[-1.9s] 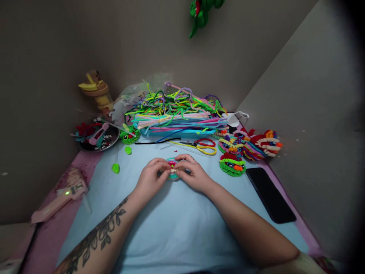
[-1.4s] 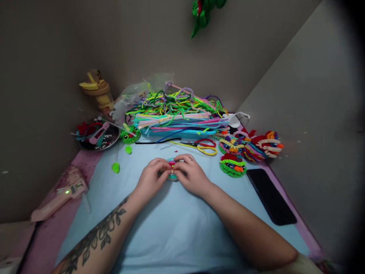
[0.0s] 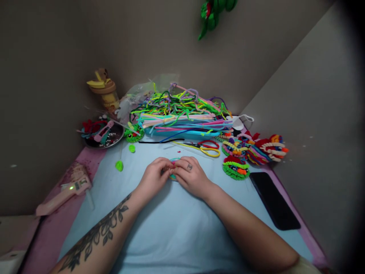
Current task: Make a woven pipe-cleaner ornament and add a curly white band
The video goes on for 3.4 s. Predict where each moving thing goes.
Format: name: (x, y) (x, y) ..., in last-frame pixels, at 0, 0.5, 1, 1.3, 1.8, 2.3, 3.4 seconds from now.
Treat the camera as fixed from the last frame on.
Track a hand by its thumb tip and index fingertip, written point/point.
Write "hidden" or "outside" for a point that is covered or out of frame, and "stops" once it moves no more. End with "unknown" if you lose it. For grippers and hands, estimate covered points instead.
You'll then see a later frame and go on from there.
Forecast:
left hand: (172, 169)/(174, 170) (172, 169)/(176, 169) (175, 170)/(178, 169) (174, 170)/(179, 170) (178, 173)/(180, 173) (174, 170)/(176, 171) (175, 194)/(176, 174)
right hand: (175, 173)/(170, 173) (177, 172)/(173, 173) (183, 173)/(176, 170) (185, 170)/(181, 170) (183, 170)/(179, 171) (190, 171)/(177, 162) (180, 171)/(174, 163)

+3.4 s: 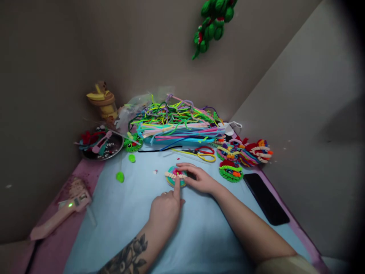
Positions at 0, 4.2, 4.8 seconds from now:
pink hot glue gun: (68, 209) hidden (27, 185)
left hand: (178, 202)/(178, 181) (175, 191)/(176, 180) (173, 190)/(176, 179)

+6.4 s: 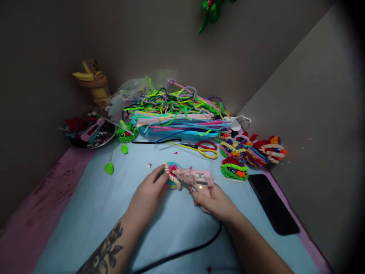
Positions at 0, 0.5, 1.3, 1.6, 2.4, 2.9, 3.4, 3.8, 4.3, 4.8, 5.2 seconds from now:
round teal and pink pipe-cleaner ornament with curly white band: (173, 174) (173, 175) (173, 175) (172, 175) (173, 175) (173, 176) (174, 176) (175, 178) (176, 176) (177, 174) (180, 169)
pink hot glue gun: (198, 180) (196, 181) (197, 180) (197, 179) (198, 179) (198, 180) (206, 177) (100, 168) (53, 204) stops
right hand: (191, 193)/(189, 190) (189, 194)/(192, 200) (189, 193)/(191, 198) (189, 193)/(187, 191) (188, 193)/(187, 189) (189, 194)/(189, 191) (206, 188)/(193, 189) (51, 223)/(67, 202) (112, 220)/(116, 198) (176, 183)/(175, 163) (188, 174)/(185, 165)

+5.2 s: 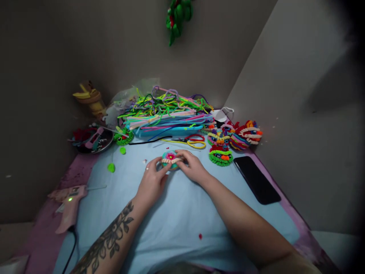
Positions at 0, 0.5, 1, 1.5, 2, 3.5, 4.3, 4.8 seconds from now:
left hand: (165, 174)/(172, 164) (165, 176)/(172, 163) (163, 173)/(171, 161) (163, 174)/(173, 163) (166, 162)/(169, 160) (168, 164)/(171, 162) (139, 169)/(140, 161) (68, 228)/(62, 229)

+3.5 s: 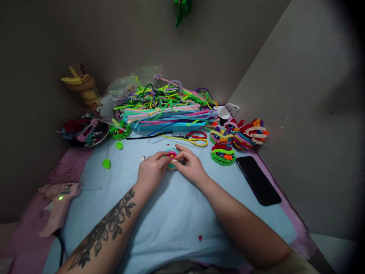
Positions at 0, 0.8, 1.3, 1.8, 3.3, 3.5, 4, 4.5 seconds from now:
left hand: (168, 162)/(172, 160) (136, 167)/(138, 158) (56, 230)/(49, 230) (69, 199)/(72, 199) (170, 162)/(162, 145) (170, 161)/(163, 146) (169, 161)/(163, 149) (169, 161)/(164, 149)
right hand: (174, 162)/(174, 161) (173, 162)/(176, 150) stops

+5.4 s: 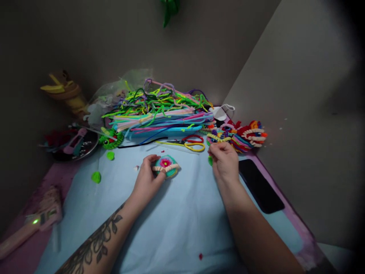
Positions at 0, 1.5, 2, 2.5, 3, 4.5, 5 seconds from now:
left hand: (163, 170)/(158, 158) (164, 170)/(158, 155) (164, 168)/(157, 154) (163, 166)/(157, 156) (163, 168)/(164, 168) (165, 168)/(160, 162) (165, 168)/(160, 163)
right hand: (211, 145)/(216, 149) (170, 169)/(167, 168) (169, 169)/(167, 170) (169, 169)/(166, 169) (169, 168)/(168, 168) (190, 162)/(189, 166) (189, 157)/(192, 163)

